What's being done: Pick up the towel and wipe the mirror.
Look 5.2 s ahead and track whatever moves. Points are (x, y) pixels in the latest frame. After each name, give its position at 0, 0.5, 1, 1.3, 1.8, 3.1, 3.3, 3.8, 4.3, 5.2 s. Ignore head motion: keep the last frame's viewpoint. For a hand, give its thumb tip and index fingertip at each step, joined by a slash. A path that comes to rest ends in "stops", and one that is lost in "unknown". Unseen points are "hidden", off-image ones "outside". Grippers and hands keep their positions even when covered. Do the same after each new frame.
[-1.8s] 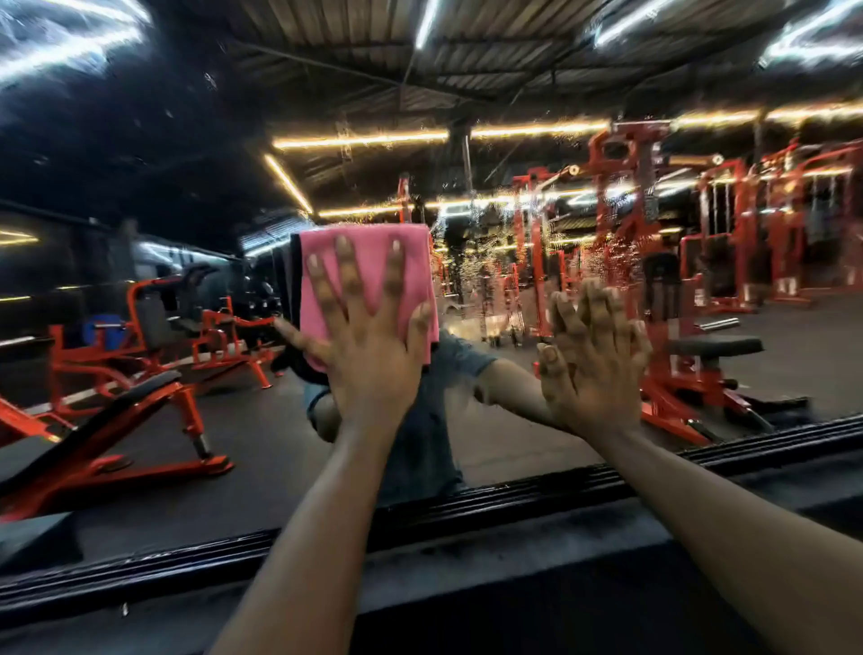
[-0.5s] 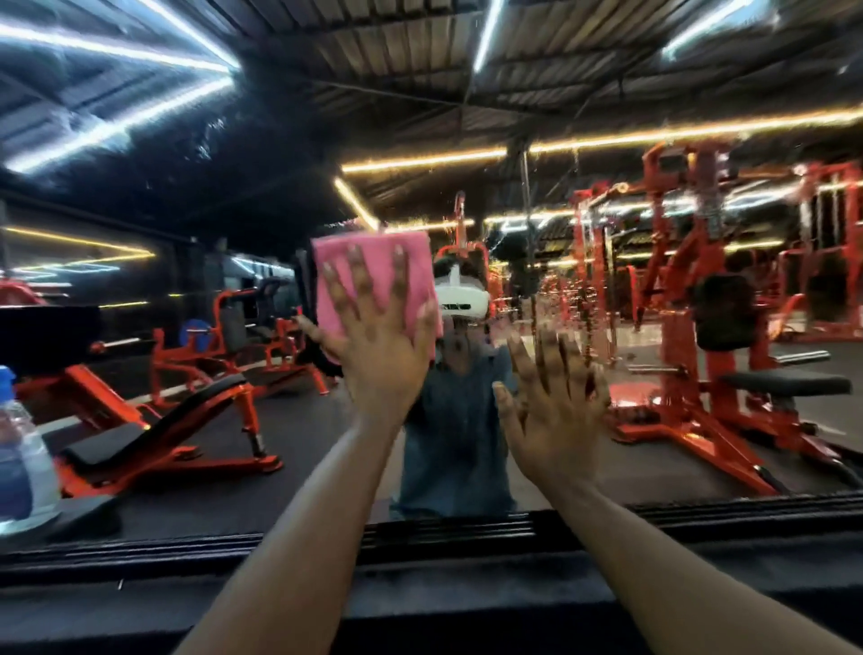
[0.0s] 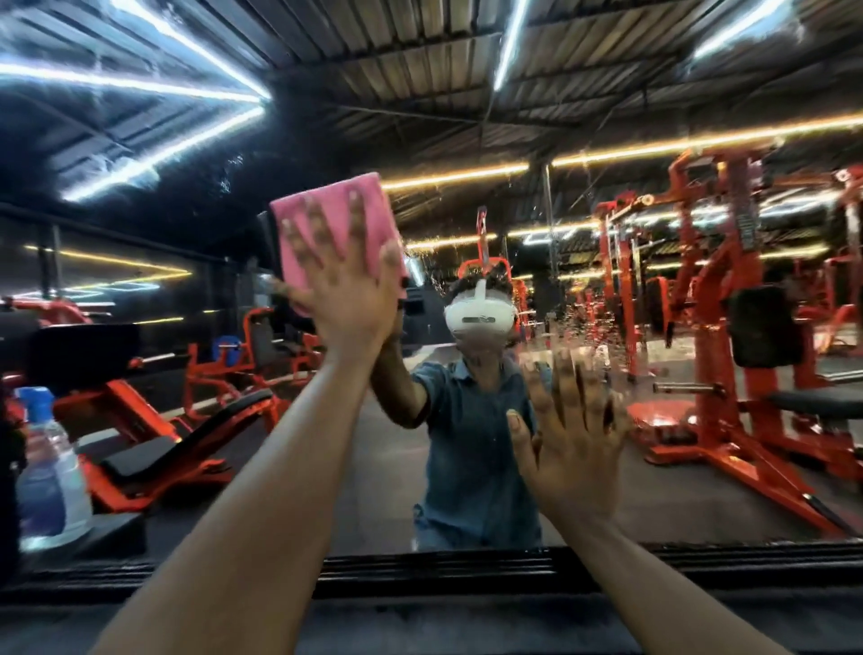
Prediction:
pink and black towel: (336, 247) (331, 250) (392, 287) (440, 215) (371, 329) (483, 462) (498, 344) (541, 376) (543, 474) (479, 399)
left hand: (387, 240)/(348, 200) (375, 255)/(341, 209) (423, 317)/(417, 258) (490, 234)/(467, 176) (421, 338)/(388, 286) (553, 475)/(489, 414) (575, 361)/(515, 297) (600, 396)/(570, 333) (602, 507)/(569, 439) (549, 408)/(497, 356)
right hand: (520, 415)/(541, 363) (519, 418)/(539, 367) (520, 418)/(540, 366) (520, 416)/(540, 366) (522, 416)/(540, 365) (636, 402)/(655, 350) stops

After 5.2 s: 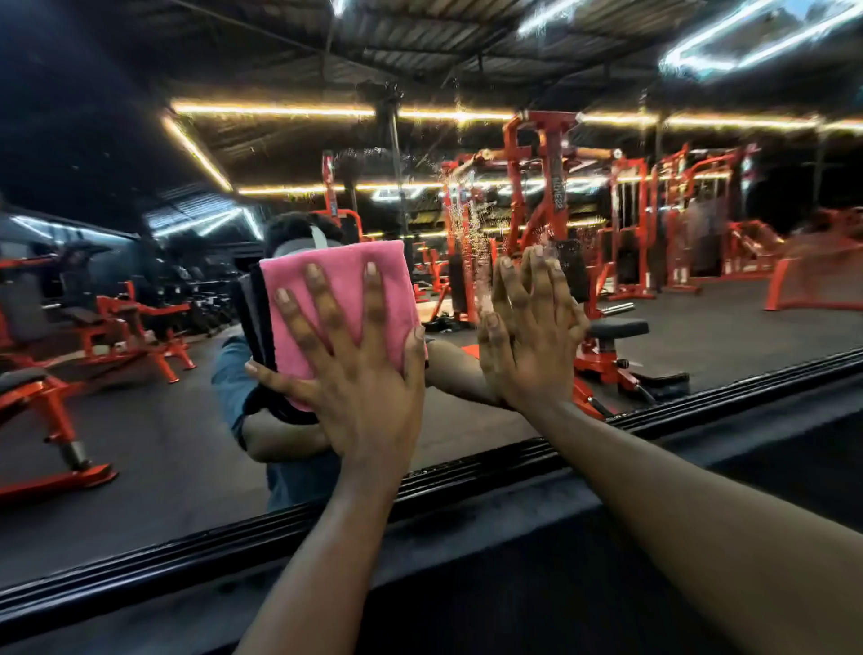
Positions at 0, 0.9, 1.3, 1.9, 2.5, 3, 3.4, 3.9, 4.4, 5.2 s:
pink and black towel: (340, 320) (344, 328) (379, 328) (439, 385) (480, 245) (488, 314) (541, 339) (463, 418) (520, 196) (578, 107)
left hand: (418, 325)/(360, 267) (419, 333)/(363, 278) (440, 328)/(374, 283) (472, 400)/(438, 348) (535, 250)/(472, 185) (538, 302)/(463, 264) (580, 349)/(554, 284) (485, 372)/(408, 391) (569, 198)/(534, 139) (610, 139)/(619, 67)
right hand: (498, 310)/(514, 258) (515, 307)/(522, 255) (613, 288)/(617, 242) (615, 297)/(618, 254) (612, 297)/(619, 252) (606, 299)/(615, 252) (607, 300)/(613, 254) (608, 299)/(615, 254) stops

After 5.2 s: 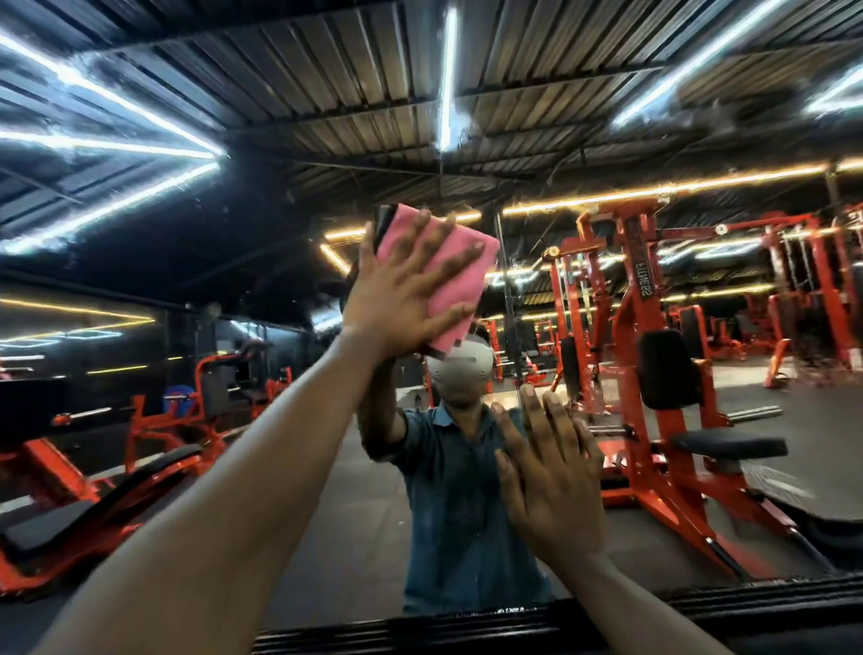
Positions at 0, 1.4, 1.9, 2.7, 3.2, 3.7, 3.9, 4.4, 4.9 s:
pink and black towel: (429, 277) (375, 336) (388, 439) (450, 476) (524, 447) (494, 315) (576, 329) (571, 371) (466, 547)
left hand: (467, 300)/(470, 236) (429, 334)/(391, 283) (445, 440)/(409, 384) (505, 482)/(471, 419) (577, 451)/(531, 397) (556, 313)/(509, 261) (637, 346)/(611, 278) (632, 382)/(598, 318) (509, 516)/(437, 493)
right hand: (509, 457)/(506, 408) (508, 456)/(506, 406) (516, 450)/(524, 400) (680, 432)/(683, 376) stops

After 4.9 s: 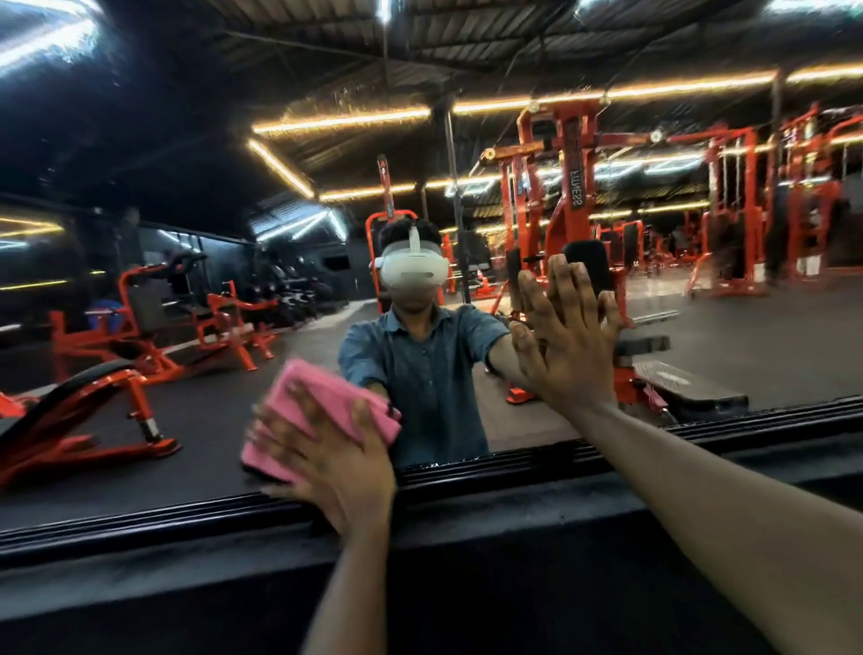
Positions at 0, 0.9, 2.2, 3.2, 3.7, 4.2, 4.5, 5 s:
pink and black towel: (321, 425) (335, 440) (381, 385) (496, 308) (512, 409) (535, 399) (486, 409) (499, 226)
left hand: (363, 398)/(296, 381) (385, 397)/(311, 409) (454, 422)/(396, 341) (540, 313)/(530, 250) (553, 434)/(542, 368) (578, 427)/(560, 355) (532, 434)/(507, 367) (562, 235)/(531, 163)
right hand: (523, 323)/(536, 273) (524, 320)/(539, 270) (530, 323)/(541, 272) (605, 294)/(615, 246) stops

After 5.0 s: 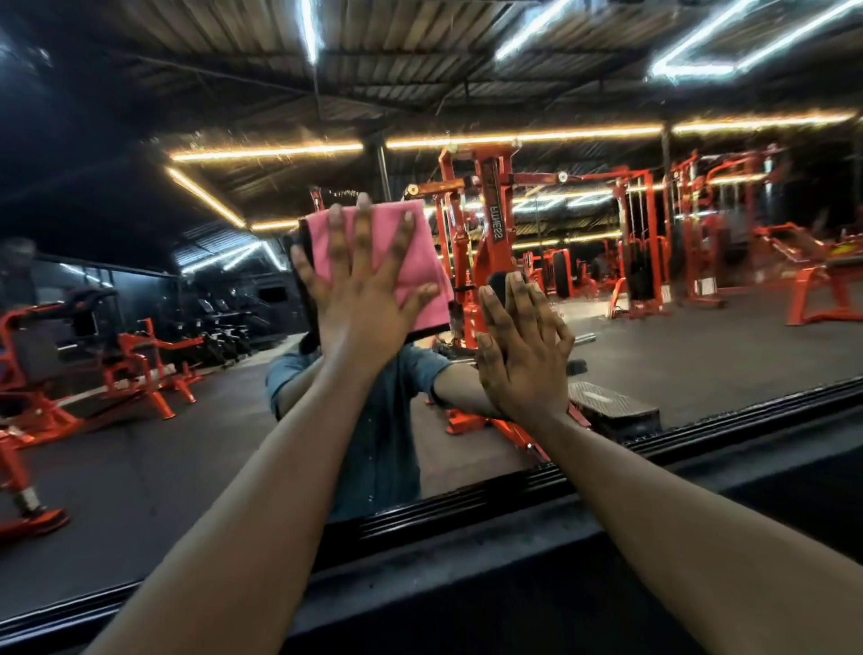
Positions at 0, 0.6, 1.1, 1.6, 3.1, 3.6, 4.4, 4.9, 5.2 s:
pink and black towel: (374, 273) (251, 198) (201, 187) (356, 266) (424, 329) (506, 335) (506, 338) stops
left hand: (437, 282)/(400, 212) (317, 198)/(265, 134) (266, 198)/(228, 125) (412, 283)/(391, 209) (477, 331)/(442, 273) (543, 336)/(517, 282) (543, 340)/(516, 286) stops
right hand: (488, 332)/(493, 288) (490, 337)/(494, 290) (490, 337)/(497, 291) (489, 337)/(495, 290) (600, 306)/(600, 261) (623, 311)/(619, 268) stops

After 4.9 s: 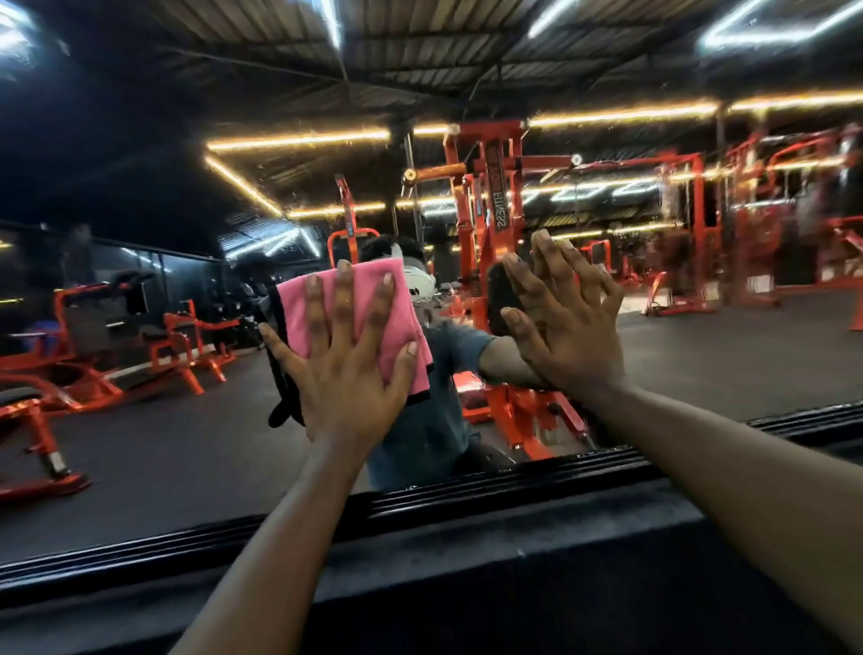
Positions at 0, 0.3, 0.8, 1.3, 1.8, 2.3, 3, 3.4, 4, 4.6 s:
pink and black towel: (351, 334) (354, 336) (329, 416) (393, 295) (296, 219) (298, 437) (336, 416) (494, 427) (482, 407) (511, 304)
left hand: (405, 341)/(375, 277) (406, 343)/(376, 279) (390, 409)/(323, 365) (446, 302)/(408, 243) (352, 208)/(286, 166) (342, 425)/(269, 402) (415, 415)/(308, 378) (549, 461)/(522, 383) (535, 418)/(492, 361) (564, 317)/(527, 257)
right hand: (514, 308)/(520, 253) (517, 307)/(521, 254) (520, 313)/(523, 259) (518, 316)/(524, 260) (521, 314)/(527, 257) (521, 317)/(526, 262) (522, 310)/(529, 256) (522, 311)/(526, 259) (664, 296)/(674, 249) (654, 319)/(668, 268)

